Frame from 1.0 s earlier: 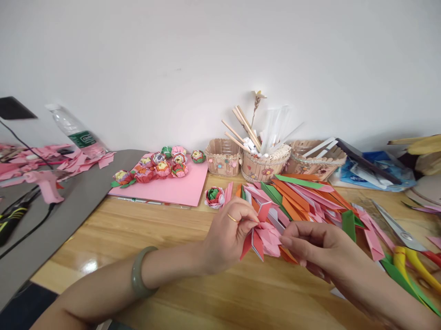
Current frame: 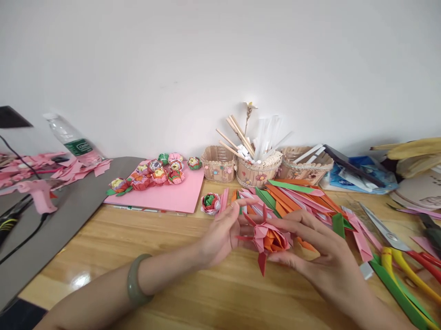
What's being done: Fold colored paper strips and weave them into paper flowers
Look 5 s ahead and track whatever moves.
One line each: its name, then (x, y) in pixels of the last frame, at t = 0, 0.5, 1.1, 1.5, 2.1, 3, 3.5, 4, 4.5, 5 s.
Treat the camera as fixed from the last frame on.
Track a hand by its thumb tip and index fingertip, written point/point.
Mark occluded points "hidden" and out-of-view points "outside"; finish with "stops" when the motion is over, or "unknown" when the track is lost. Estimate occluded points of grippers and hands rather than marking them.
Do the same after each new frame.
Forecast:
pink, red and orange paper lotus flower: (269, 238) (275, 240) (265, 233) (270, 239) (264, 228) (268, 251) (269, 252) (267, 250) (267, 251) (269, 255)
left hand: (245, 208)/(257, 206) (261, 239)/(261, 205) (257, 227)/(261, 214) (263, 238)/(271, 226) (257, 225)/(248, 194) (269, 242)/(268, 233) (266, 242)/(270, 232) (265, 242)/(265, 238) (266, 239)/(264, 232) (263, 238)/(266, 240)
right hand: (269, 254)/(265, 224) (275, 258)/(274, 224) (268, 245)/(261, 218) (267, 242)/(265, 226) (277, 243)/(269, 234) (278, 241)/(268, 231) (276, 242)/(269, 235) (277, 243)/(269, 236) (269, 238)/(274, 248) (267, 234)/(272, 244)

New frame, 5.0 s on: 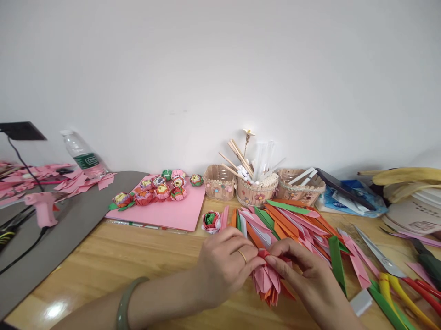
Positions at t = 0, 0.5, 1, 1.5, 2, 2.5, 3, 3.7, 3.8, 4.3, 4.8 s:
pink, red and orange paper lotus flower: (267, 277) (265, 286) (271, 295) (262, 296) (264, 282) (259, 281) (262, 275) (260, 256) (259, 254) (258, 243) (255, 239)
left hand: (262, 259)/(264, 262) (268, 258)/(259, 257) (270, 269)/(261, 263) (264, 267)/(263, 266) (262, 261)/(258, 257) (259, 262)/(253, 256) (255, 249)/(262, 248) (254, 246)/(261, 252) (253, 243)/(257, 252) (250, 234)/(247, 242) (252, 231)/(246, 237)
right hand: (265, 255)/(270, 266) (265, 256)/(267, 261) (267, 261)/(270, 270) (266, 265)/(267, 275) (266, 259)/(263, 262) (263, 261)/(259, 268) (269, 258)/(264, 267) (257, 260)/(261, 274) (256, 261)/(262, 276) (255, 258)/(262, 273) (259, 253)/(261, 268)

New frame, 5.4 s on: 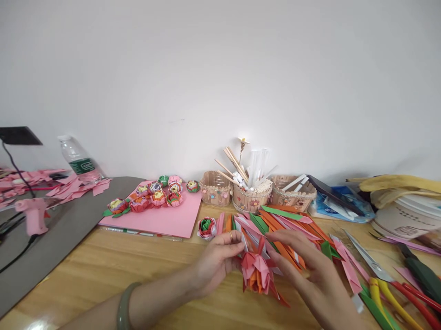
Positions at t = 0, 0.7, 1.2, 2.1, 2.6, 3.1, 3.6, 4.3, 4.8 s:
pink, red and orange paper lotus flower: (256, 266) (258, 273) (259, 274) (263, 282) (261, 278) (261, 280) (260, 282) (257, 293) (250, 294)
left hand: (250, 245)/(247, 250) (261, 268)/(256, 264) (257, 268)/(264, 258) (260, 269)/(258, 269) (258, 271)/(256, 274) (257, 270)/(256, 277) (257, 270)/(258, 276) (262, 267)/(253, 263) (252, 268)/(254, 270)
right hand: (271, 251)/(264, 240) (266, 266)/(261, 255) (270, 265)/(261, 255) (263, 268)/(263, 264) (263, 270)/(262, 265) (268, 271)/(260, 264) (267, 274)/(259, 265) (257, 266)/(259, 273) (259, 271)/(257, 275)

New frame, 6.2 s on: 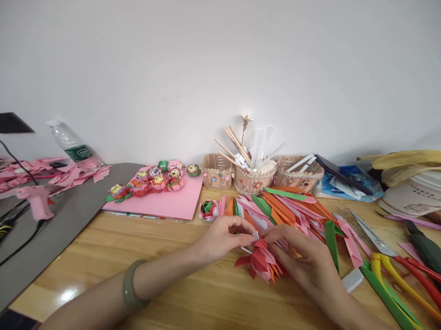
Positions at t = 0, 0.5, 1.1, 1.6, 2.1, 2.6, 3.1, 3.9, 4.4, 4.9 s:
pink, red and orange paper lotus flower: (263, 259) (258, 241) (254, 238) (255, 235) (265, 253) (268, 254) (264, 254) (255, 285) (259, 282) (256, 272)
left hand: (261, 239)/(257, 239) (251, 231)/(255, 238) (242, 226)/(245, 230) (245, 220)/(246, 225) (253, 229)/(257, 233) (257, 240)/(264, 237) (264, 249)/(260, 249) (261, 252)/(257, 250) (256, 249)/(257, 250) (256, 246)/(253, 244)
right hand: (267, 242)/(264, 246) (260, 238)/(267, 255) (260, 240)/(268, 256) (264, 241)/(279, 256) (266, 236)/(265, 239) (275, 244)/(269, 236) (270, 248)/(273, 250) (262, 254)/(261, 259) (265, 252)/(259, 259) (260, 247)/(258, 254)

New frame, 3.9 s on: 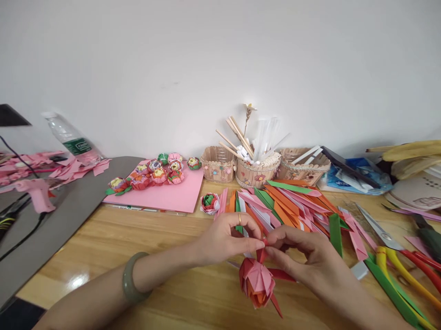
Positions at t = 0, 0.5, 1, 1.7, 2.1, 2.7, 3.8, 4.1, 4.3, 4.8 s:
pink, red and orange paper lotus flower: (258, 278) (262, 275) (259, 265) (261, 256) (260, 237) (254, 229) (261, 240) (263, 249) (265, 251) (267, 253)
left hand: (264, 246)/(260, 244) (259, 243)/(260, 244) (258, 239)/(256, 237) (261, 226)/(260, 227) (255, 226)/(260, 233) (243, 215)/(245, 220) (253, 215)/(251, 220) (262, 232)/(264, 223) (262, 234)/(263, 225) (263, 236)/(261, 231)
right hand: (266, 247)/(264, 253) (268, 246)/(261, 252) (262, 240)/(261, 247) (272, 239)/(266, 240) (265, 232)/(270, 250) (258, 239)/(266, 251) (269, 225)/(265, 226) (265, 235)/(261, 231) (269, 238)/(264, 229) (268, 237)/(264, 233)

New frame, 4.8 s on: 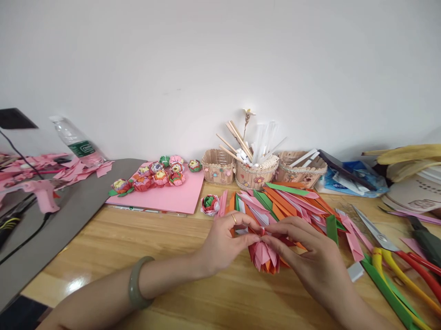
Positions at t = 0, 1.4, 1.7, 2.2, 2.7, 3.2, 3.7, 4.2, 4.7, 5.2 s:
pink, red and orange paper lotus flower: (265, 252) (253, 261) (253, 259) (253, 252) (255, 251) (259, 231) (259, 232) (256, 230) stops
left hand: (261, 236)/(259, 231) (261, 241)/(255, 233) (257, 239)/(254, 236) (253, 233)/(253, 232) (255, 224)/(257, 224) (256, 221)/(255, 226) (251, 222)/(251, 229) (246, 218)/(246, 223) (245, 216)/(245, 222) (247, 212)/(246, 217)
right hand: (266, 237)/(262, 233) (258, 240)/(262, 246) (260, 240)/(262, 249) (261, 238)/(259, 247) (268, 241)/(260, 241) (272, 230)/(271, 239) (259, 234)/(266, 253) (257, 240)/(268, 259) (258, 241)/(268, 261) (279, 227)/(287, 245)

